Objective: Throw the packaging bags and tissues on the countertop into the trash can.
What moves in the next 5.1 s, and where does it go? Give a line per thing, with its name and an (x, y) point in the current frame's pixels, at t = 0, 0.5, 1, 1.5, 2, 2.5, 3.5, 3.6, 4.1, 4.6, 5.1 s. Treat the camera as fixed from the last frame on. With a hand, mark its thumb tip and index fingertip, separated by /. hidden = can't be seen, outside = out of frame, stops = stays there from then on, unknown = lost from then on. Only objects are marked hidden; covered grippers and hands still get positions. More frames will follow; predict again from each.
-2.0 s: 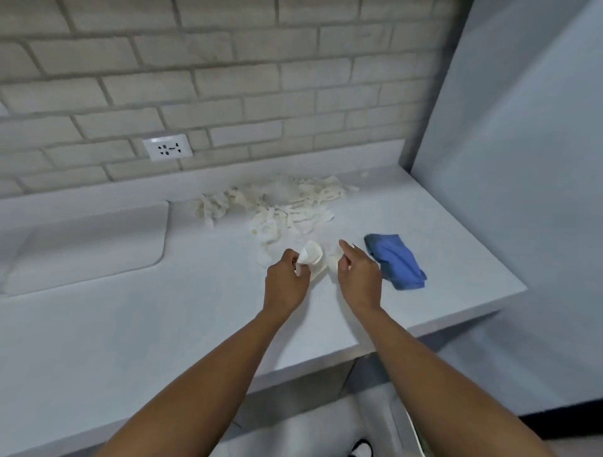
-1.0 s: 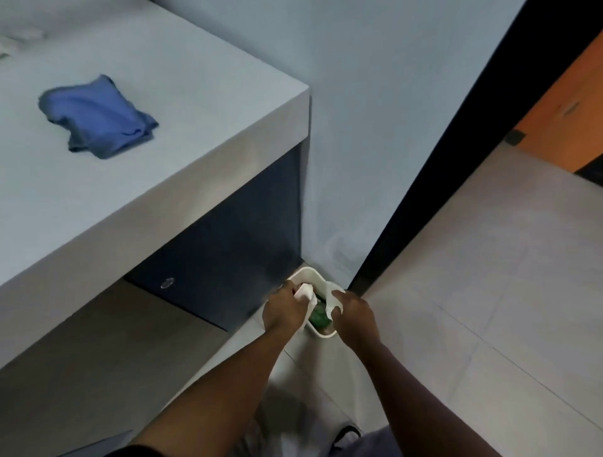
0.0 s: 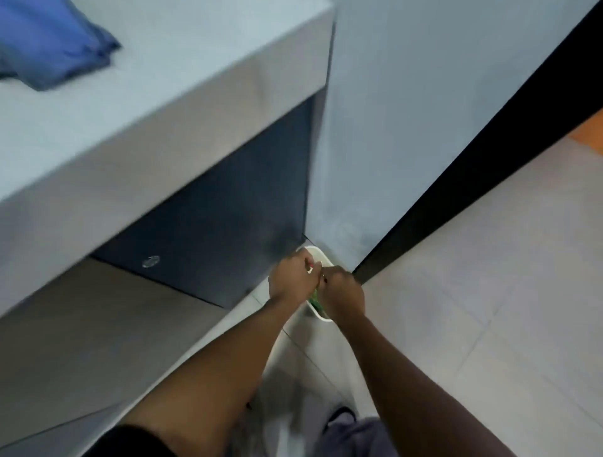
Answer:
left hand: (319, 260)/(311, 263) outside unknown
right hand: (321, 272)/(322, 279) (176, 8)/(172, 8) outside outside outside outside outside outside outside outside outside

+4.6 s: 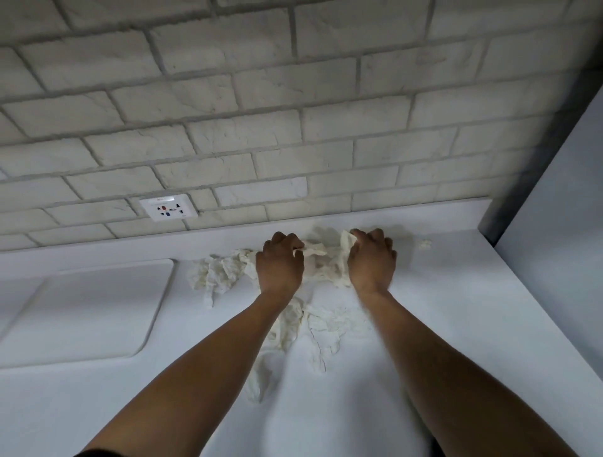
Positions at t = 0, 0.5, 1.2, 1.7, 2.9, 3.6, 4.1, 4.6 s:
crumpled white tissue bunch: (326, 256) (343, 289) outside outside outside outside hidden hidden
left hand: (296, 250)/(301, 247) (316, 280)/(319, 275) outside outside outside outside (263, 437)/(253, 413) (256, 363)/(246, 340)
right hand: (362, 249)/(355, 234) (373, 289)/(371, 274) outside outside outside outside (294, 439)/(299, 413) (298, 338)/(297, 322)

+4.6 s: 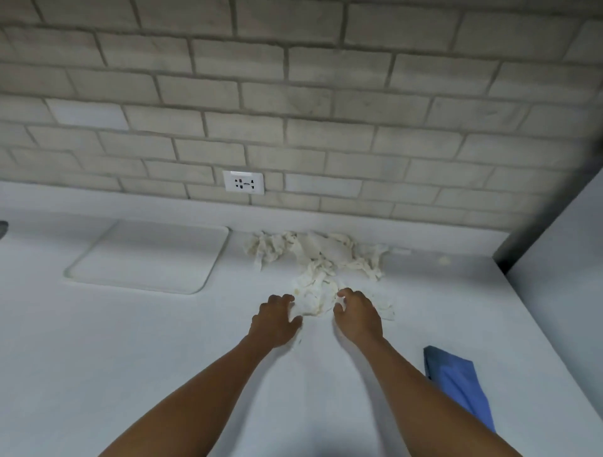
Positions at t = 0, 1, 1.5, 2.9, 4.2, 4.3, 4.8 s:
smooth white paper sheet: (323, 249) (326, 240) (332, 229) outside outside outside outside
left hand: (301, 318)/(292, 300) (315, 248)/(306, 247) (316, 242)/(305, 238) outside outside outside outside
right hand: (340, 304)/(339, 293) (335, 265)/(333, 256) (356, 242)/(352, 235) outside outside outside outside

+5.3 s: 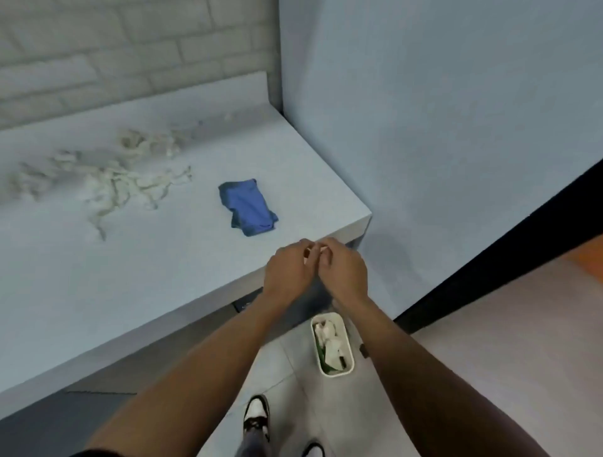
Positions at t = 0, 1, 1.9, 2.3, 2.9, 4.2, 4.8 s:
torn white tissue strips: (158, 183) (158, 183) (125, 155) (125, 145) (92, 143) (303, 264) (338, 323)
left hand: (317, 246)/(316, 252) (97, 226)/(86, 207) (111, 157)/(92, 165) (100, 153)/(91, 156) (71, 157)/(70, 150) (296, 248)/(306, 236) (325, 318)/(333, 305)
right hand: (327, 251)/(319, 248) (136, 203)/(136, 199) (143, 155)/(145, 155) (140, 136)/(143, 138) (109, 134)/(89, 116) (316, 246)/(306, 242) (353, 320)/(348, 317)

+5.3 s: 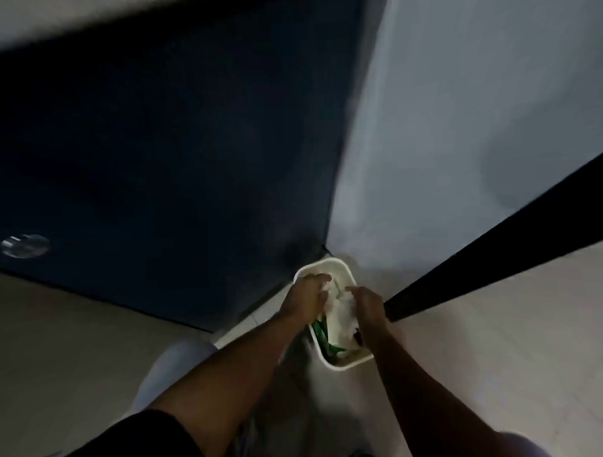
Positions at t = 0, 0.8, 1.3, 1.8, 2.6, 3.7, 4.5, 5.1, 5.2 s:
torn white tissue strips: (337, 303) (324, 301) (299, 292) (299, 292) hidden hidden hidden hidden hidden
left hand: (325, 292)/(330, 280) (317, 291)/(317, 281) (261, 85)/(278, 159) unknown
right hand: (350, 293)/(344, 294) (333, 287)/(329, 278) (311, 108)/(278, 141) unknown

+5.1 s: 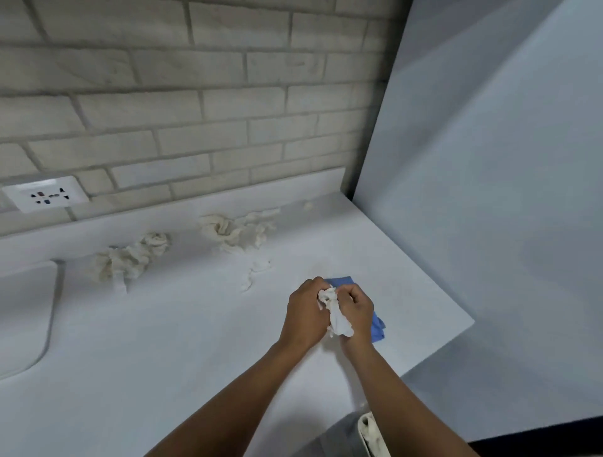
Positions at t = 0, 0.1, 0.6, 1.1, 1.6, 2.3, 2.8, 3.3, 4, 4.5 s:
stained white tissue bunch: (334, 311) (361, 318) (459, 421) (408, 437) (382, 444) (402, 446) (402, 446) hidden hidden hidden
left hand: (331, 304)/(330, 302) (356, 308)/(353, 310) (459, 404)/(457, 402) (401, 439)/(394, 433) (380, 438)/(381, 438) (407, 450)/(403, 440) (451, 359)/(443, 368) (261, 289)/(257, 290) (131, 288)/(119, 273) (129, 270)/(133, 270)
right hand: (339, 296)/(333, 299) (366, 304)/(360, 305) (471, 407)/(464, 408) outside outside outside (460, 365)/(449, 356) (274, 297)/(267, 287) (234, 281)/(220, 280) (221, 284)/(206, 286)

